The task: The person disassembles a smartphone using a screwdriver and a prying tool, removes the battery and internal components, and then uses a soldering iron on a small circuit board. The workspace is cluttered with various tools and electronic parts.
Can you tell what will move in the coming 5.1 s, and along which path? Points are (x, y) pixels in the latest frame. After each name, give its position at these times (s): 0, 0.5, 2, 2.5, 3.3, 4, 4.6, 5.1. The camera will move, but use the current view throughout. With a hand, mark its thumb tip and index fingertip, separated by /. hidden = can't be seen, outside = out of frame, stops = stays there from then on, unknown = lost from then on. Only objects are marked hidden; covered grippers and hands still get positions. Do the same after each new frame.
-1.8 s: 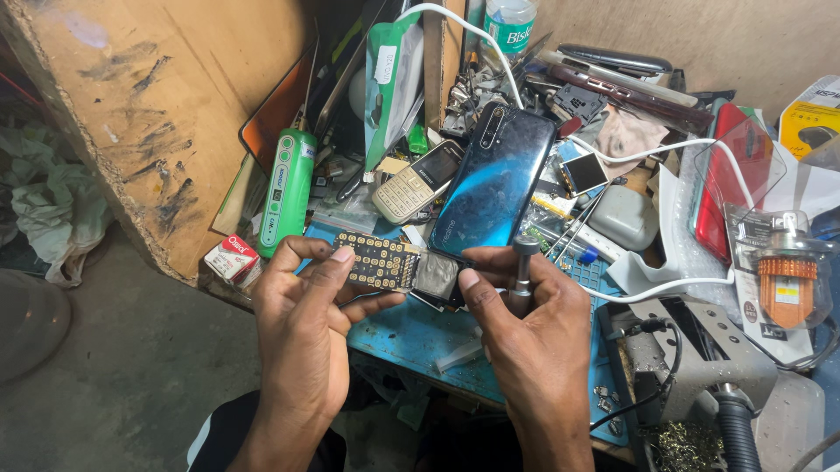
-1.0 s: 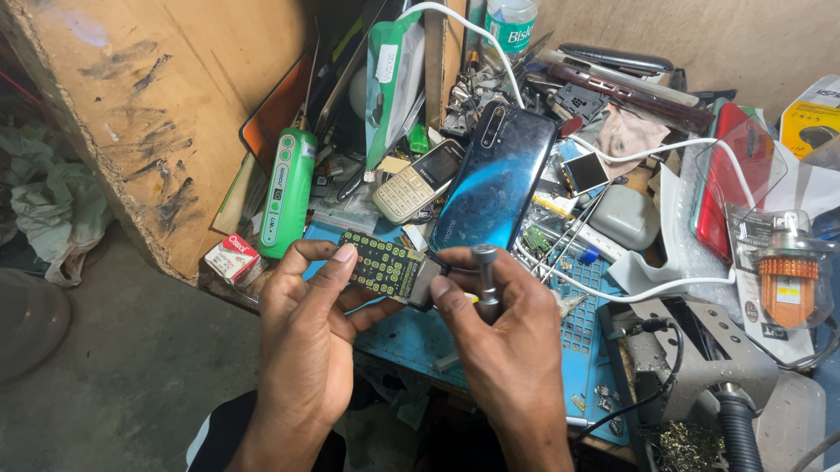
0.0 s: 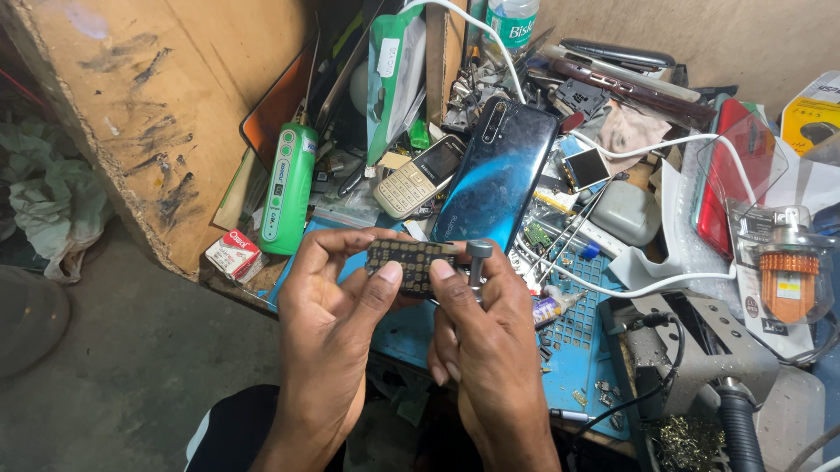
keypad phone circuit board: (411, 266) (364, 282) (377, 296) stops
silver precision screwdriver: (476, 267) (541, 266) (539, 269) (541, 269) (541, 268) (508, 270) (471, 241) (506, 220)
small white-edged LCD screen: hidden (434, 281) (434, 281) (439, 282) (443, 287) (445, 300) (363, 275) (352, 262)
left hand: (396, 270)/(374, 245) (359, 274)/(356, 245) (383, 277)/(376, 244) (446, 314)/(439, 248) (428, 291)/(410, 250) (368, 254)/(369, 243) (338, 248)/(327, 224) (319, 241)/(309, 224)
right hand: (443, 262)/(438, 256) (501, 250)/(494, 236) (495, 252)/(497, 261) (507, 252)/(500, 254) (506, 267)/(507, 249) (457, 281)/(461, 256) (469, 276)/(472, 223) (509, 258)/(491, 238)

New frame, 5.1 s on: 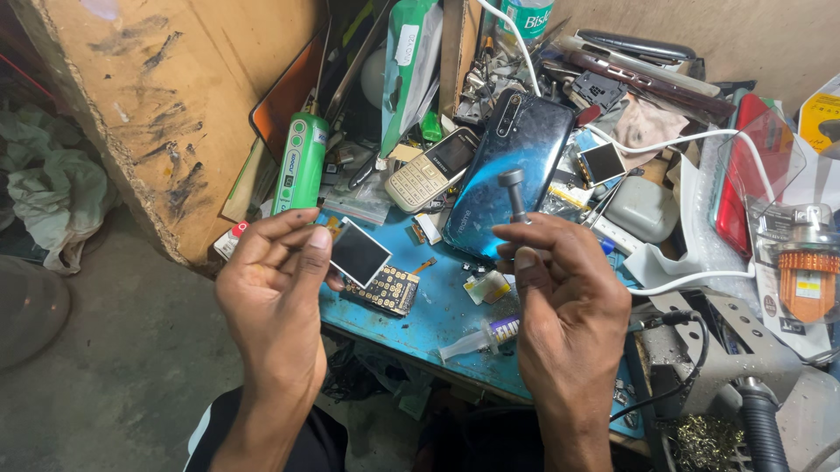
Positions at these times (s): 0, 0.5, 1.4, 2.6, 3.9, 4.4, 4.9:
silver precision screwdriver: (518, 212) (501, 219) (440, 126) (419, 148) stops
small white-edged LCD screen: (358, 254) (393, 269) (401, 279) (411, 277) (405, 282) (404, 284) (408, 289)
left hand: (324, 232)/(314, 215) (369, 249)/(357, 231) (380, 254)/(372, 241) (372, 259)/(354, 229) (384, 269)/(381, 232) (384, 271)/(386, 247) (388, 272)/(391, 251)
right hand: (520, 252)/(502, 231) (485, 271)/(487, 220) (425, 168)/(429, 125) (409, 277)/(410, 257) (447, 272)/(451, 247) (615, 418)/(592, 361) outside/(701, 437)

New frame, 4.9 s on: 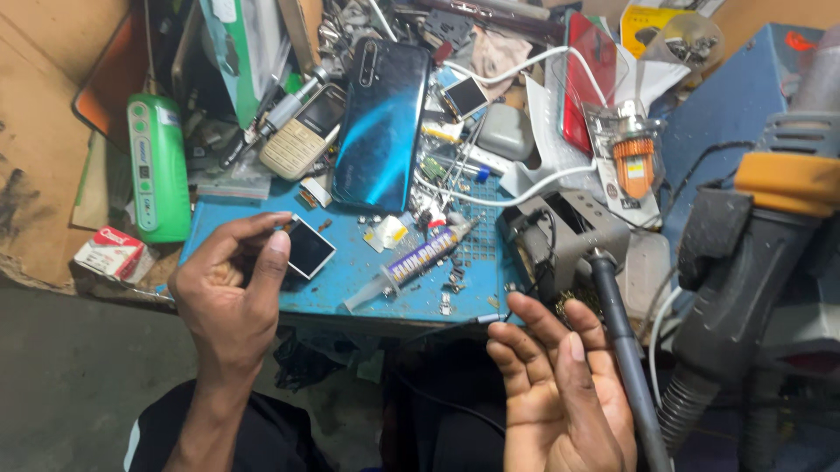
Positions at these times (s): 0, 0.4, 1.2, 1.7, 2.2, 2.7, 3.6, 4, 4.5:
small white-edged LCD screen: (306, 248) (305, 248) (306, 250) (299, 246) (277, 233) (249, 247) (265, 260) stops
dark gray soldering iron: (626, 351) (624, 363) (631, 435) (500, 306) (446, 254) (434, 248) (449, 250) stops
left hand: (283, 236)/(282, 216) (284, 238)/(282, 217) (284, 238)/(285, 218) (276, 232)/(274, 214) (251, 222)/(245, 200) (239, 236)/(260, 214) (298, 258)/(289, 223) stops
right hand: (576, 348)/(570, 308) (620, 360)/(608, 305) outside/(645, 382) (443, 281)/(455, 241) (365, 220)/(374, 198) (361, 236)/(373, 223) (375, 250)/(383, 238) (372, 257)/(377, 244) (374, 259)/(379, 246)

